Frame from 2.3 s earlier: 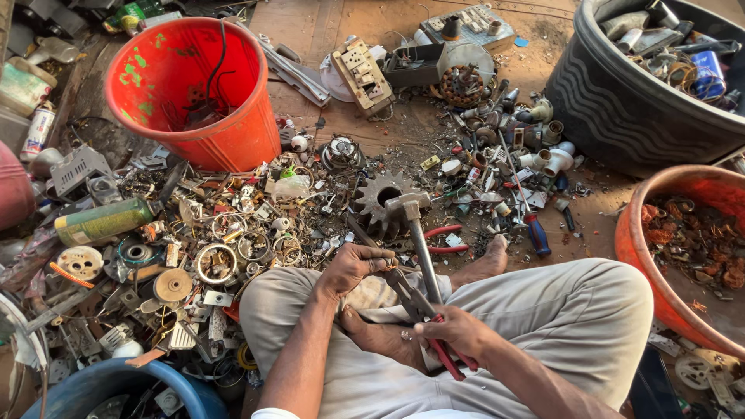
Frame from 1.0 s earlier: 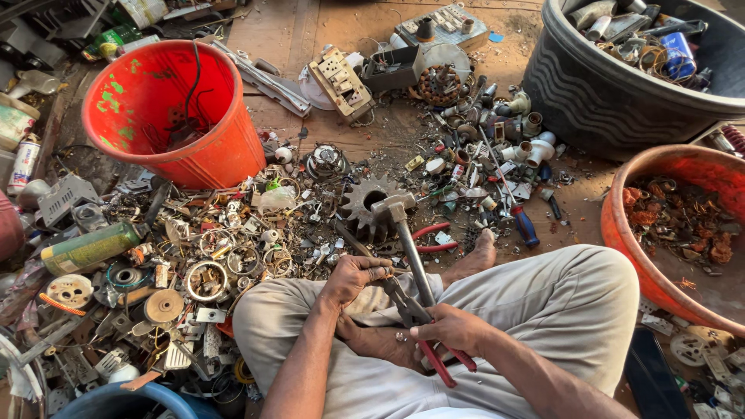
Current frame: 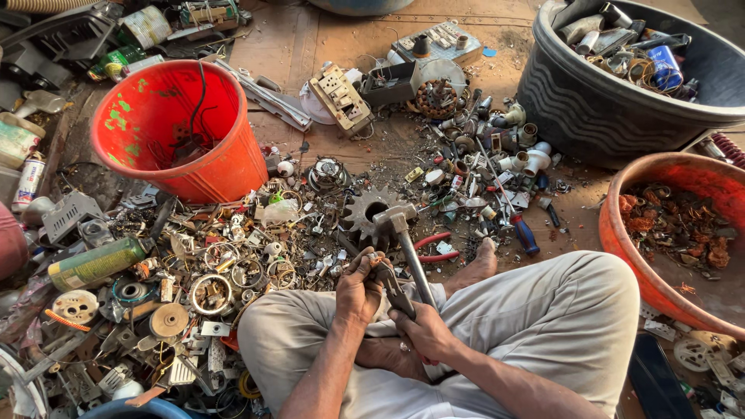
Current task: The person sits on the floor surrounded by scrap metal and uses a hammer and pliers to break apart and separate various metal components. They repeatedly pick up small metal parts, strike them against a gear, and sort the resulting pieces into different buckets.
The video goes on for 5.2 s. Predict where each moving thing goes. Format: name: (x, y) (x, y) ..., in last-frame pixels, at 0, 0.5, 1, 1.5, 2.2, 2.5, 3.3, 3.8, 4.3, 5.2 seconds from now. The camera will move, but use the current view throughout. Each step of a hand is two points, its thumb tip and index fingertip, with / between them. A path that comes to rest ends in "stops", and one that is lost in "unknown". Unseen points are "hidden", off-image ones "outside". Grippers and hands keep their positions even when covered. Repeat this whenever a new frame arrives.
red-handled pliers: (400, 303) (412, 311) (414, 311) (414, 312) (418, 315) (415, 312) (415, 310) (429, 301) (601, 345) (592, 372)
small wire-wound metal core: (372, 264) (381, 267) (382, 265) (383, 269) (386, 277) (386, 275) (373, 264) (402, 251) (566, 240) (657, 242)
left hand: (364, 258)/(369, 249) (377, 264)/(382, 257) (382, 267)/(385, 260) (385, 270)/(389, 262) (387, 279)/(393, 272) (389, 275)/(392, 266) (363, 255)/(369, 248) (395, 239)/(406, 238) (568, 222)/(576, 228) (648, 225)/(657, 230)
right hand: (392, 313)/(399, 325) (410, 324)/(419, 332) (413, 328)/(416, 335) (412, 327)/(410, 331) (417, 331)/(422, 339) (403, 320)/(419, 340) (405, 321)/(411, 331) (430, 316)/(440, 317) (614, 352)/(606, 343) (675, 239)/(678, 226)

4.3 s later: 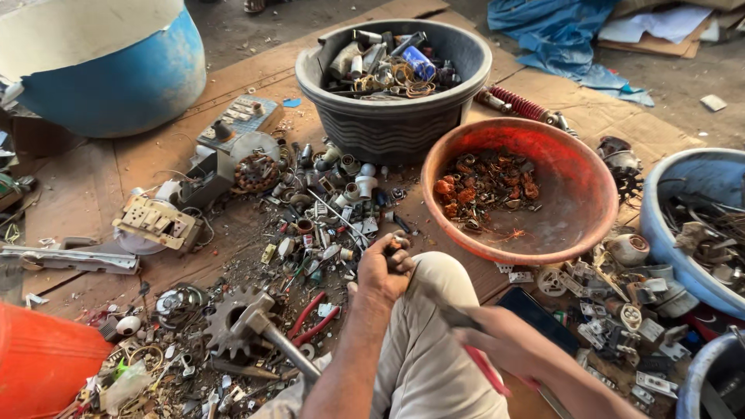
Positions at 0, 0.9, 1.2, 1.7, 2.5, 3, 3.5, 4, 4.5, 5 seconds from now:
red-handled pliers: (462, 325) (483, 338) stops
small wire-wound metal core: (397, 249) (455, 215) (461, 205) (478, 212) (475, 194) (471, 197) (476, 200) (473, 201) (474, 202) (497, 201)
left hand: (390, 233)/(398, 235) (446, 201)/(455, 201) (461, 202)/(461, 196) (473, 199)/(480, 203) (473, 199)/(473, 191) (473, 199)/(471, 190) (475, 204)/(474, 192) (473, 202)/(472, 194) (465, 200)/(468, 200) (456, 199)/(461, 198)
right hand: (460, 336)/(458, 327) (459, 210)/(456, 198) (469, 199)/(467, 197) (488, 202)/(484, 206) (490, 204)/(485, 193) (475, 197)/(471, 203) (496, 193)/(488, 200) (482, 197)/(477, 195) (472, 209)/(476, 192) (491, 207)/(495, 196)

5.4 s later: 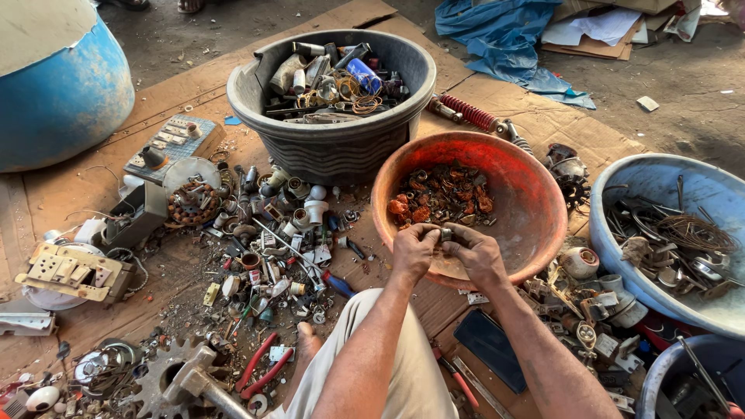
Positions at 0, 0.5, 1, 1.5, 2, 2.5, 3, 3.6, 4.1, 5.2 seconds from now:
left hand: (435, 231)/(439, 231) (437, 233)/(439, 232) (428, 232)/(429, 234) (445, 244)/(442, 232) (444, 248)/(433, 224) (439, 246)/(441, 239) (431, 231)/(439, 230) (449, 245)/(452, 242) (449, 245)/(444, 243) (435, 234)/(445, 233)
right hand: (445, 245)/(444, 227) (442, 244)/(443, 225) (437, 241)/(438, 230) (458, 234)/(457, 233) (461, 237)/(459, 235) (462, 222)/(464, 222) (478, 227)/(472, 230) (451, 236)/(451, 231) (457, 233)/(461, 238) (443, 246)/(445, 226)

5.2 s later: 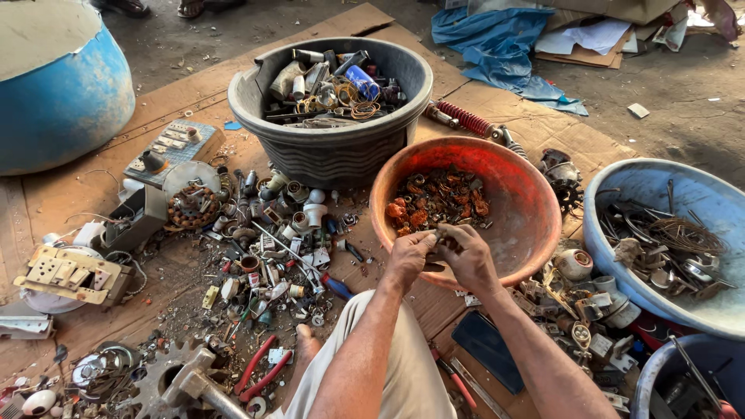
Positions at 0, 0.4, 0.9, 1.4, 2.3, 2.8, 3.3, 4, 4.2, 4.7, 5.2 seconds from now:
metal hammer: (220, 404) (220, 404) (220, 404) (220, 404) (220, 404) outside (240, 399) stops
small wire-wound metal core: (440, 240) (450, 239) (459, 237) (472, 249) hidden hidden hidden hidden hidden hidden hidden
small brass fitting: hidden hidden hidden hidden hidden hidden hidden hidden hidden (221, 264) (211, 285)
left hand: (431, 234)/(441, 233) (420, 229)/(425, 232) (424, 234)/(426, 236) (416, 221)/(418, 228) outside outside outside (162, 413)/(158, 411) (161, 413)/(160, 411) (151, 417)/(151, 412) (151, 408)/(151, 403)
right hand: (439, 246)/(441, 226) (444, 249)/(447, 226) (454, 247)/(458, 229) (464, 258)/(476, 240) (282, 375)/(284, 363) outside (235, 288)/(237, 275) (256, 262)/(264, 255) (252, 262)/(257, 252) (221, 273)/(231, 277) (212, 284)/(220, 281)

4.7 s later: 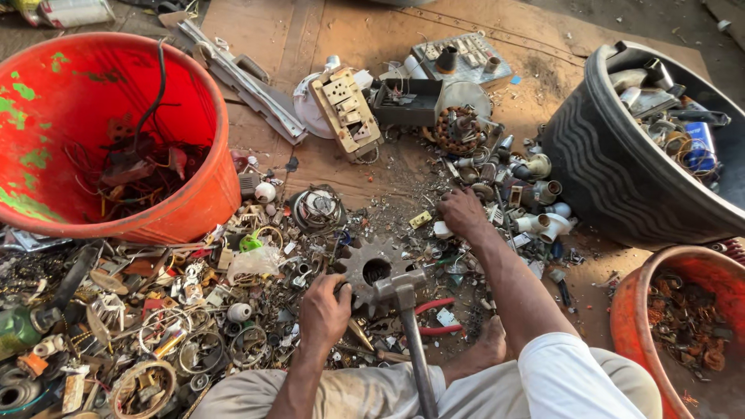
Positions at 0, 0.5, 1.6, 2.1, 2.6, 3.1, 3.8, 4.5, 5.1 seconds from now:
metal hammer: (411, 333) (411, 333) (416, 352) (397, 347) (388, 362) (420, 372) outside outside outside
small brass fitting: (447, 200) (461, 222) (351, 295) (352, 294) (352, 293) (365, 290) (397, 328) (376, 310) (357, 285)
left hand: (347, 286)/(341, 279) (356, 281)/(350, 274) (348, 294)/(353, 298) (348, 295)/(343, 295) (346, 297)/(340, 288) (362, 296)/(368, 288) (391, 332)/(402, 326) (377, 315)/(383, 303) (351, 283)/(351, 280)
right hand: (443, 209)/(441, 217) (466, 224)/(468, 225) (415, 325)/(402, 332) (394, 342)/(407, 311) (389, 339)/(396, 307) (412, 323)/(408, 331) (412, 326)/(413, 323) (381, 329)/(378, 315) (421, 321)/(425, 308)

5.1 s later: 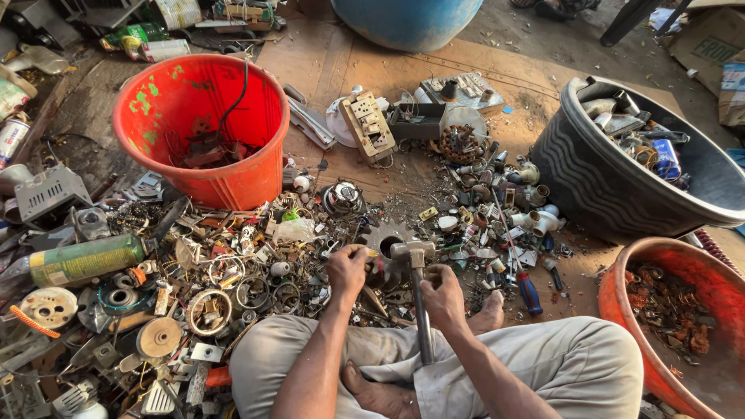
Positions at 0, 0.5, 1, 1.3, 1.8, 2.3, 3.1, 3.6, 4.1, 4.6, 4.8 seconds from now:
metal hammer: (420, 294) (427, 288) (402, 270) (408, 268) (406, 273) (428, 285) (421, 291) stops
small brass fitting: (370, 253) (369, 261) (365, 261) (367, 258) (367, 261) (371, 252) (406, 283) (487, 271) hidden hidden hidden
left hand: (366, 250)/(365, 249) (365, 258)/(365, 259) (361, 258)/(361, 262) (362, 258)/(362, 262) (358, 259)/(361, 263) (366, 251)/(367, 253) (398, 278)/(402, 279) (384, 275)/(381, 264) (372, 260)/(372, 266) (348, 239)/(326, 221) (358, 244)/(338, 221)
right hand: (423, 284)/(426, 275) (419, 283)/(414, 294) (403, 289)/(412, 266) (408, 290)/(418, 259) (404, 290)/(413, 262) (422, 282)/(420, 287) (419, 292)/(423, 273) (490, 273)/(485, 268) (496, 272)/(491, 267) (457, 252)/(460, 249) (459, 194)/(459, 195)

